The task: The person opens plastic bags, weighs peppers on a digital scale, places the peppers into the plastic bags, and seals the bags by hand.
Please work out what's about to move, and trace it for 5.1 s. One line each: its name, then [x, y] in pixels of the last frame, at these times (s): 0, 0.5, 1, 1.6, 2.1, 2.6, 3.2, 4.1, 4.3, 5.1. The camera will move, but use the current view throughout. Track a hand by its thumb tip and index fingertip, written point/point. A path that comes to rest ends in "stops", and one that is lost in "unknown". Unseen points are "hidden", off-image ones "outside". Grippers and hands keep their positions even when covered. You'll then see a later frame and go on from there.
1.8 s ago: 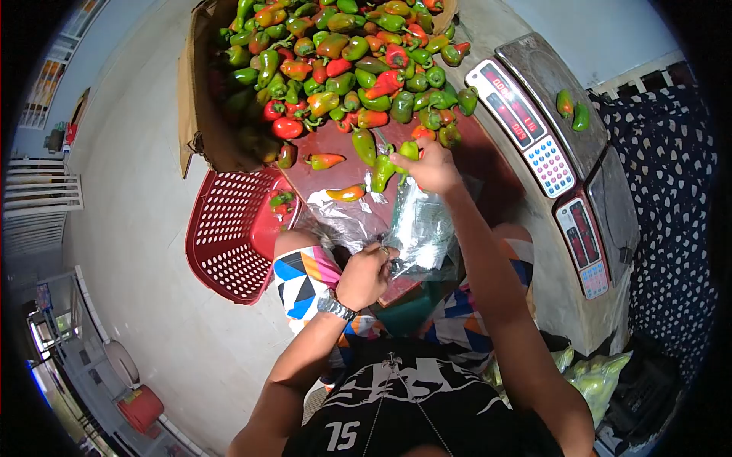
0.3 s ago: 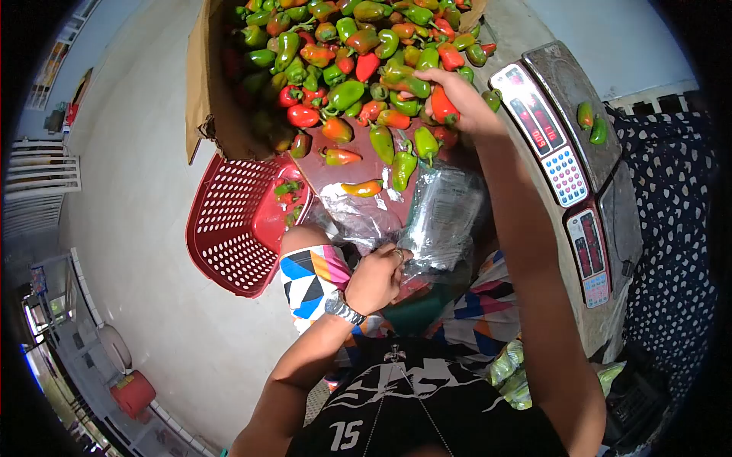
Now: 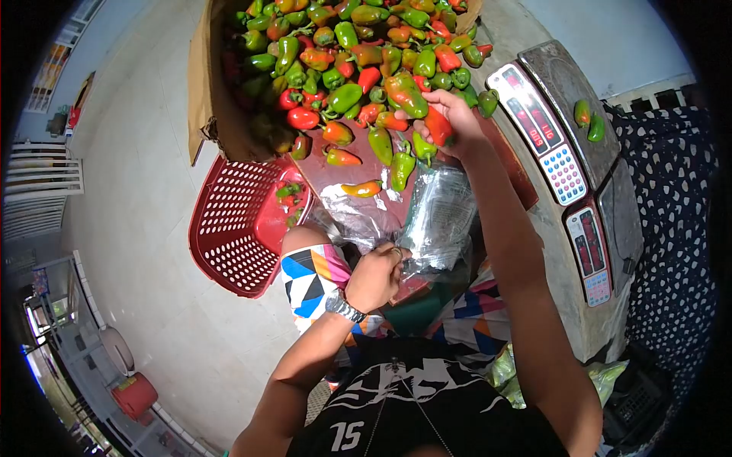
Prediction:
long red-orange pepper: [438, 126] [431, 141] [426, 151] [501, 174] hidden hidden [384, 145] [557, 144] [565, 138] [593, 115]
blocky olive-green pepper with orange blush: [406, 95] [395, 111] [397, 121] [483, 133] [501, 149] stops
round red pepper: [302, 118] [302, 118] [302, 118] [302, 118] [302, 118] [318, 117] [345, 118] [556, 105] [576, 85] [571, 86]
right hand: [427, 92]/[401, 102] [413, 117]/[396, 103] [406, 119]/[392, 117] [487, 145]/[492, 149] [500, 157]/[514, 164] [300, 128]/[297, 118] [368, 106]/[338, 108] [557, 99]/[556, 105] [569, 83]/[589, 89] [590, 70]/[589, 79]

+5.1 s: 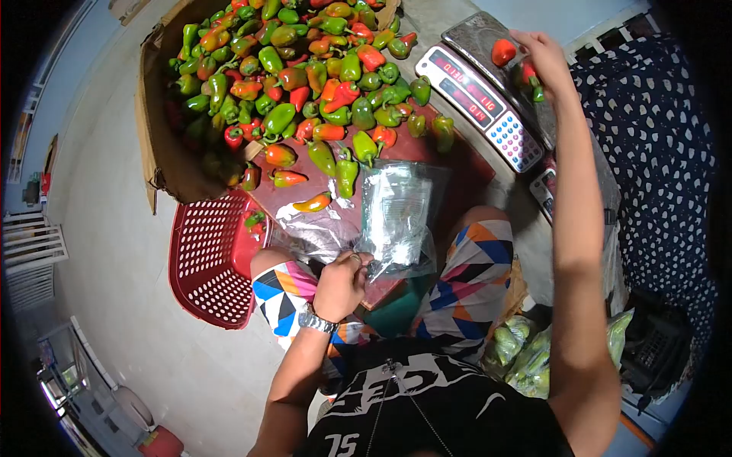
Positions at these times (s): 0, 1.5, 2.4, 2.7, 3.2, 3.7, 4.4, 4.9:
long red-orange pepper: [528, 74] [537, 105] [538, 107] [538, 107] [527, 134] [319, 83] [324, 95] [324, 95]
long bright green pepper: [278, 119] [278, 119] [278, 119] [278, 119] [278, 119] [278, 119] [273, 117] [342, 122]
left hand: [362, 270]/[367, 260] [361, 273]/[370, 261] [364, 274]/[371, 263] [363, 275]/[370, 263] [364, 270]/[369, 260] [364, 273]/[372, 260] [368, 274]/[378, 261] [373, 274]/[381, 264]
right hand: [514, 29]/[516, 39] [528, 107]/[548, 104] [506, 152]/[510, 154] [531, 128]/[550, 126] [519, 135]/[537, 134] [314, 96]/[330, 71] [274, 126]/[268, 101] [348, 90]/[317, 107]

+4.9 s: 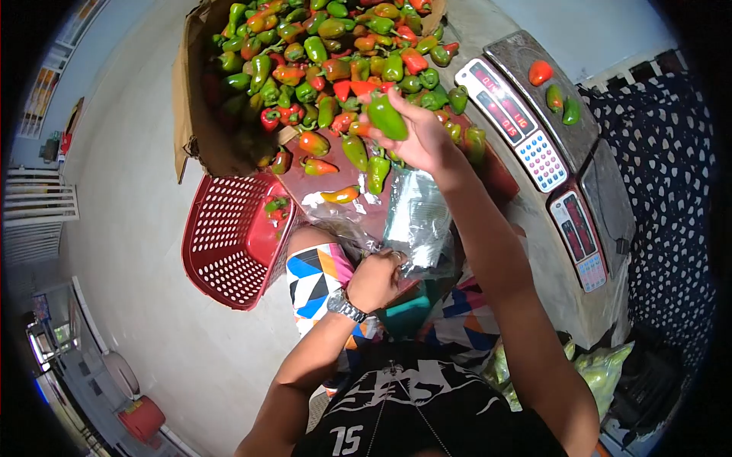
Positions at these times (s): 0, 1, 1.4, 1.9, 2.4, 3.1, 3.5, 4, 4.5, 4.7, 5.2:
long bright green pepper: [387, 118] [570, 127] [569, 130] [569, 130] [569, 130] [558, 128] [550, 127] [499, 192] [438, 257] [439, 236] [478, 198]
tapered green pepper with orange patch: [555, 98] [555, 98] [555, 98] [555, 98] [555, 98] [554, 99] [547, 177] [449, 239] [426, 225] [417, 219] hidden
clear plastic bag: [349, 225] [351, 229] [350, 230] [352, 231] [353, 219] [392, 218] [382, 204] [395, 201] [402, 213] [412, 214] [467, 183]
left hand: [394, 272]/[403, 262] [398, 272]/[405, 262] [397, 271]/[405, 261] [397, 273]/[405, 262] [382, 257]/[386, 230] [394, 254]/[393, 214] [386, 233]/[395, 184] [409, 256]/[423, 204] [415, 274]/[440, 224] [418, 273]/[445, 222] [441, 222]/[462, 154]
right hand: [395, 88]/[363, 101] [560, 129]/[581, 116] [576, 152]/[598, 150] [551, 188]/[562, 187] [569, 161]/[577, 161] [545, 102]/[564, 102] [554, 145]/[553, 134] [445, 249]/[458, 226] [421, 252]/[420, 228] [434, 243]/[431, 216] [493, 219]/[519, 179]

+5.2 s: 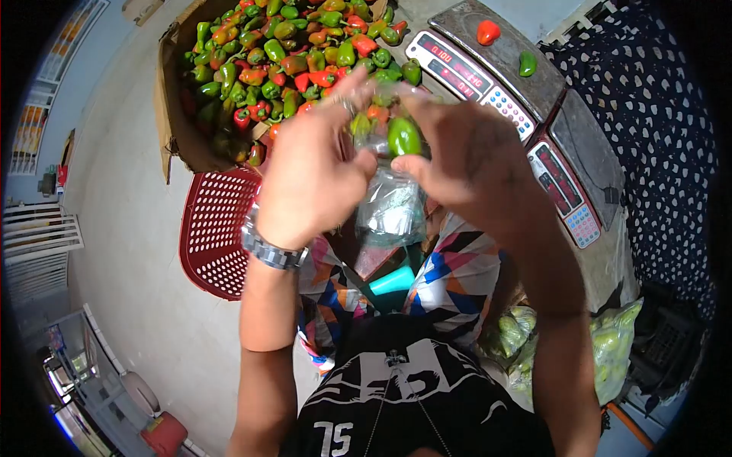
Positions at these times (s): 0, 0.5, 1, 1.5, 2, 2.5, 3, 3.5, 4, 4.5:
round red pepper: [488, 32] [488, 32] [488, 32] [488, 32] [488, 32] [475, 22] [408, 169] [404, 191] hidden hidden
long bright green pepper: [404, 137] [398, 104] hidden hidden hidden hidden hidden hidden hidden hidden
small dark green pepper: [527, 63] hidden hidden hidden [529, 52] [504, 65] [442, 210] [429, 218] [436, 202] [398, 143]
clear plastic bag: [377, 120] [389, 87] [400, 109] [386, 104] [370, 112] [383, 122] [390, 173] [399, 188] [403, 193] [398, 158]
left hand: [359, 158]/[370, 97] [334, 99]/[376, 44] [338, 119]/[377, 88] [334, 110]/[372, 61] [323, 141]/[347, 74] [355, 156]/[375, 74] [375, 195]/[385, 112] [385, 208]/[407, 138] [384, 203]/[416, 137] [379, 172]/[402, 106]
right hand: [420, 153]/[423, 103] [414, 70]/[386, 43] [460, 87]/[458, 61] [473, 43]/[474, 44] [524, 28]/[520, 34] [482, 19]/[462, 29] [418, 176]/[394, 160] [397, 208]/[408, 166] [411, 166]/[410, 155] [403, 134]/[408, 118]

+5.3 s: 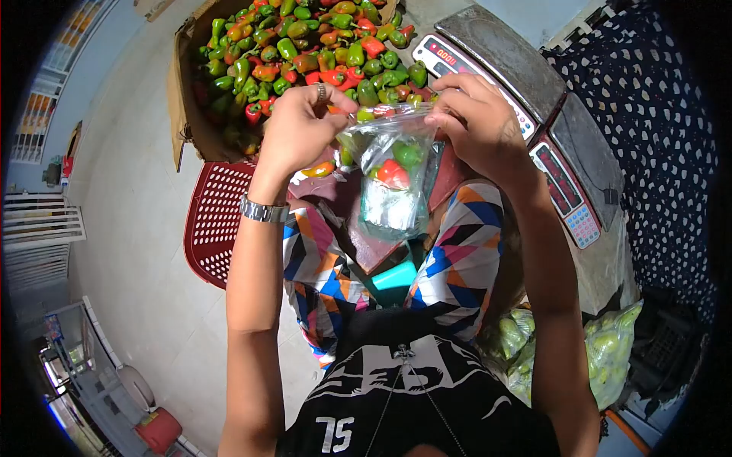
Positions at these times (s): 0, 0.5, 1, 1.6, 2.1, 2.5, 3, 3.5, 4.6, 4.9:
round red pepper: [392, 175] [392, 169] [394, 168] [398, 152] [402, 137] [389, 151] [385, 151] [382, 151] [386, 152] [387, 157]
small dark green pepper: [407, 155] [403, 153] [416, 160] [421, 157] [425, 154] [412, 155] [406, 151] [402, 148] [409, 149] hidden
clear plastic bag: [389, 143] [385, 145] [391, 145] [399, 150] [406, 128] [403, 135] [401, 119] [392, 136] [394, 143] [391, 149]
left hand: [336, 121]/[347, 109] [342, 105]/[348, 97] [356, 118]/[370, 91] [400, 137]/[363, 114] [341, 115]/[340, 107] [368, 119]/[352, 131] [380, 96]/[371, 114] [377, 170]/[384, 130] [399, 176]/[393, 144] [401, 176]/[399, 151]
right hand: [436, 120]/[440, 108] [412, 120]/[428, 109] [400, 102]/[407, 97] [425, 109]/[431, 105] [460, 88]/[464, 71] [440, 108]/[431, 103] [397, 172]/[401, 123] [398, 158]/[404, 132] [396, 163]/[397, 139] [388, 153]/[389, 136]

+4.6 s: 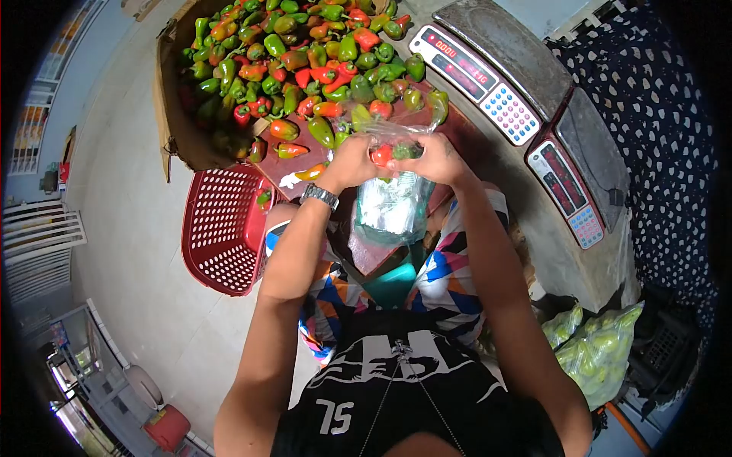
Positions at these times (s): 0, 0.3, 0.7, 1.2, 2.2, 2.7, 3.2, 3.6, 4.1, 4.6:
round red pepper: [382, 155] [383, 163] [386, 177] [390, 207] [392, 233] [420, 215] [405, 210] [389, 218] [383, 240] hidden
long bright green pepper: hidden hidden hidden [408, 187] hidden hidden [384, 219] [369, 228] [354, 238] hidden
tapered green pepper with orange patch: hidden hidden hidden [377, 226] [381, 251] [412, 230] [414, 234] [368, 226] [368, 261] hidden
small dark green pepper: [406, 151] hidden hidden hidden hidden hidden hidden [396, 233] [400, 259] hidden
clear plastic bag: [390, 145] [387, 152] [384, 145] [389, 196] [389, 227] [415, 219] [400, 211] [389, 224] [378, 239] [364, 216]
left hand: [396, 180]/[389, 145] [398, 180]/[396, 152] [407, 165]/[404, 147] [403, 168]/[414, 168] [404, 188]/[414, 199] [420, 189]/[425, 189] [391, 175]/[389, 195] [381, 191]/[381, 205] [357, 200]/[358, 220] [349, 205]/[347, 200]
right hand: [393, 167]/[394, 141] [384, 158]/[385, 139] [374, 135]/[371, 121] [378, 47]/[388, 98] [409, 71]/[417, 122] [370, 85]/[394, 137] [437, 62]/[433, 98] [385, 195]/[389, 183] [399, 191]/[414, 204] [393, 184]/[397, 212]

